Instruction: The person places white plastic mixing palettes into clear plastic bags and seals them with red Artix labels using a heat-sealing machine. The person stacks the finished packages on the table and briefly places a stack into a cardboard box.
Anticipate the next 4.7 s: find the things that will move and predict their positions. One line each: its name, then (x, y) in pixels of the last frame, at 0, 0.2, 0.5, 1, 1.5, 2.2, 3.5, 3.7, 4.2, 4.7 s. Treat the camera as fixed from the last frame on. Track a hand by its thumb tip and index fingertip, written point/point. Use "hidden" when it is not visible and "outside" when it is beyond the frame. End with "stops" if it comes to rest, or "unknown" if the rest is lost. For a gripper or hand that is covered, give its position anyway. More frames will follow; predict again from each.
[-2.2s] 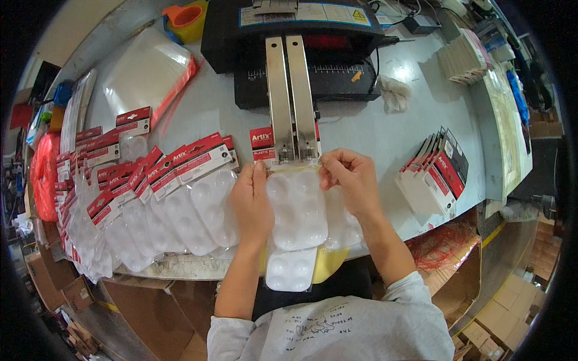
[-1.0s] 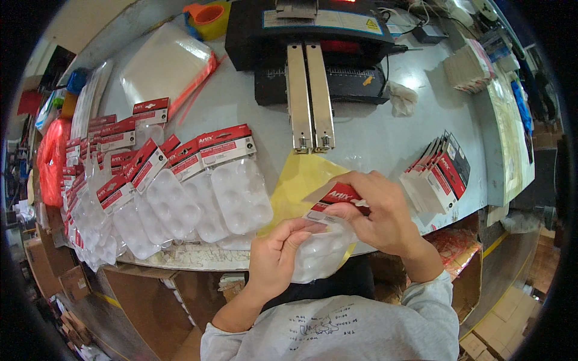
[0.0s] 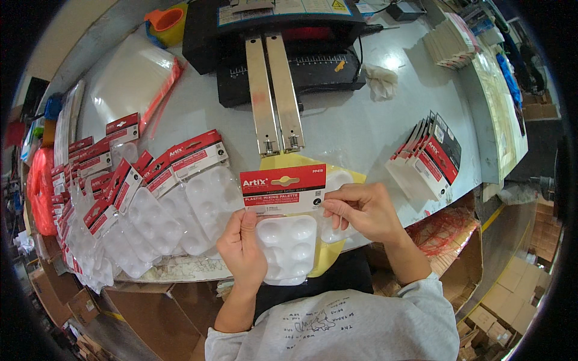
bagged white palette: (287, 245) (287, 245) (289, 233) (286, 205) (203, 205) (185, 188) stops
bagged white palette: hidden hidden (283, 270) (283, 270) (283, 270) (318, 260) (291, 245) (289, 206) (179, 218) (210, 132)
red Artix label card: (284, 190) (283, 190) (276, 176) (268, 141) (174, 158) (150, 160) stops
red Artix label card: hidden hidden hidden hidden hidden (367, 200) (279, 181) (273, 141) (157, 165) (191, 96)
left hand: (249, 210)/(258, 212) (248, 215)/(257, 216) (249, 194)/(257, 203) (240, 160)/(252, 170) (156, 176)/(151, 170) (288, 227)/(283, 228) (251, 203)/(259, 210) (245, 167)/(253, 179) (159, 195)/(152, 185) (272, 233)/(259, 231)
right hand: (327, 204)/(322, 204) (329, 205)/(324, 207) (319, 184)/(319, 192) (315, 152)/(312, 159) (414, 152)/(453, 106) (346, 220)/(358, 178) (322, 195)/(318, 201) (315, 158)/(311, 164) (413, 165)/(439, 119) (425, 163)/(444, 123)

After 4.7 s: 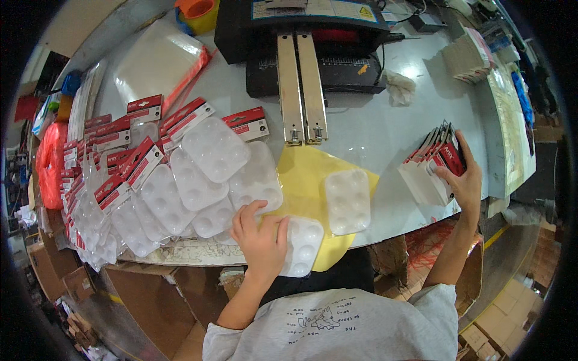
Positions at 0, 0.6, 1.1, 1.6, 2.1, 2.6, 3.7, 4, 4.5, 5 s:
bagged white palette: (301, 245) (306, 253) (311, 250) (316, 248) (304, 236) (309, 218) (236, 154) stops
bagged white palette: (348, 201) (348, 201) (348, 201) (348, 201) (348, 201) (348, 201) (348, 201) (369, 207) (323, 251) (319, 243)
red Artix label card: (452, 160) (459, 168) (358, 207) (332, 208) (298, 183) (298, 159) (206, 114) stops
red Artix label card: hidden hidden hidden hidden hidden hidden (458, 161) (459, 163) (341, 195) (329, 198)
left hand: (284, 224)/(272, 220) (289, 227)/(282, 221) (295, 221)/(294, 215) (307, 221)/(305, 221) (264, 202)/(276, 204) (268, 176)/(274, 188) (332, 180)/(320, 176) (345, 176)/(335, 174) (310, 218)/(313, 214) (293, 215)/(295, 219)
right hand: (436, 169)/(456, 133) (442, 162)/(465, 146) (345, 220)/(352, 181) (325, 218)/(334, 202) (339, 199)/(335, 202) (337, 167)/(334, 175) (440, 164)/(456, 140) (442, 162)/(456, 142) (328, 208)/(340, 180) (335, 201)/(341, 180)

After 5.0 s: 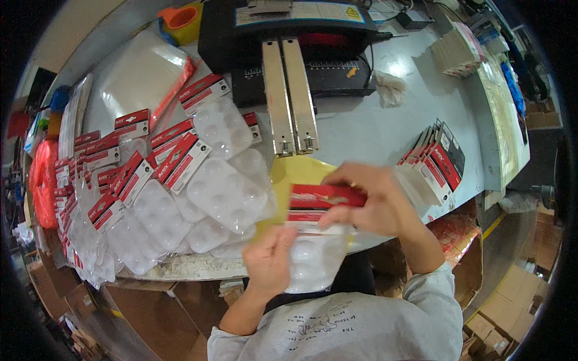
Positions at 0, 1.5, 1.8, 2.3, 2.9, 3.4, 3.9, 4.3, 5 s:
bagged white palette: (316, 259) (180, 215) (180, 215) (180, 215) (180, 215) (180, 215) (180, 215) (180, 215) hidden
bagged white palette: (310, 279) (310, 279) (310, 279) (322, 272) (306, 261) (305, 259) (298, 224) (300, 205) hidden
red Artix label card: (323, 207) (165, 165) (165, 165) (165, 165) (165, 165) (165, 165) (165, 165) (165, 165) hidden
red Artix label card: hidden (439, 161) (444, 160) (359, 218) (310, 206) (295, 202) (286, 162) (284, 142) hidden
left hand: (288, 227)/(291, 231) (216, 215)/(193, 207) (292, 238)/(281, 235) (311, 239)/(316, 233) (278, 228)/(283, 226) (260, 216)/(269, 219) (259, 177)/(263, 187) (257, 159)/(261, 171) (197, 186)/(154, 168)
right hand: (329, 211)/(335, 189) (422, 189)/(452, 135) (431, 179)/(452, 133) (358, 225)/(364, 198) (337, 216)/(345, 202) (336, 214)/(334, 219) (324, 173)/(321, 179) (324, 152)/(320, 160) (224, 173)/(239, 135)

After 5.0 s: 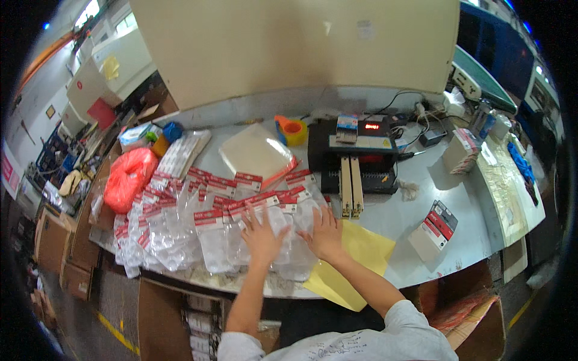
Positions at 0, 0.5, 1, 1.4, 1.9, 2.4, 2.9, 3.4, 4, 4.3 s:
left hand: (287, 228)/(263, 208) (269, 238)/(260, 216) (423, 339)/(461, 313) (409, 352)/(411, 358) (403, 354)/outside (410, 355)/outside stops
right hand: (305, 226)/(319, 206) (268, 231)/(284, 215) (445, 354)/(447, 354) outside outside outside outside outside outside outside

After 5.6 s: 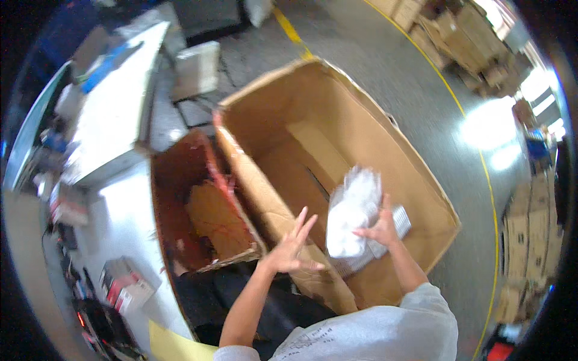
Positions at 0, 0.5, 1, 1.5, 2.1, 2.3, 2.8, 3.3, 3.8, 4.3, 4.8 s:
stack of bagged white palettes: (352, 214) outside (190, 357) (184, 357) (187, 355) (186, 349) (154, 322) (183, 330) (178, 318) (183, 313) (203, 317)
left hand: (313, 269)/(308, 218) outside/(188, 336) outside/(194, 349) outside/(188, 348) outside/(190, 352) outside/(189, 352) outside/(203, 353) outside outside outside outside
right hand: (354, 237)/(366, 199) outside/(172, 337) outside/(170, 349) (174, 349)/(153, 326) (185, 346)/(153, 326) (183, 348)/(151, 326) (169, 340)/(137, 316) (180, 344)/(171, 325) (172, 333)/(164, 309) (186, 335)/(180, 311) (200, 336)/(197, 312)

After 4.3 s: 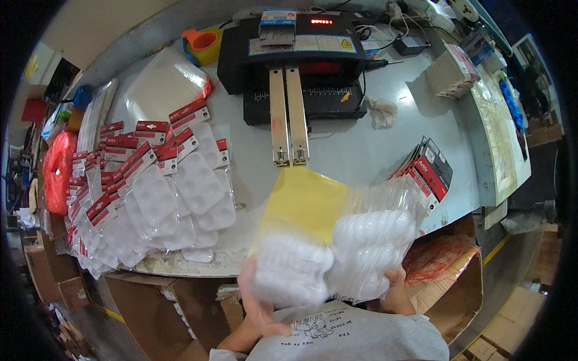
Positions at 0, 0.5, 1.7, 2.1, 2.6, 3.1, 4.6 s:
stack of bagged white palettes: (372, 248) (359, 265) (389, 226) (365, 260) (366, 271) (329, 235) (330, 244)
smaller stack of bagged white palettes: (291, 269) (307, 313) (266, 242) (266, 242) (266, 242) (266, 242) (285, 227)
left hand: (296, 321)/(258, 263) (281, 323)/(276, 265) (294, 293)/(248, 255) (366, 300)/(353, 244) (352, 273)/(343, 242) (259, 249)/(246, 227) (252, 228)/(253, 230)
right hand: (372, 276)/(372, 242) (362, 284)/(361, 254) (373, 256)/(413, 211) (356, 294)/(399, 247) (371, 291)/(372, 234) (334, 239)/(337, 208) (424, 188)/(440, 163)

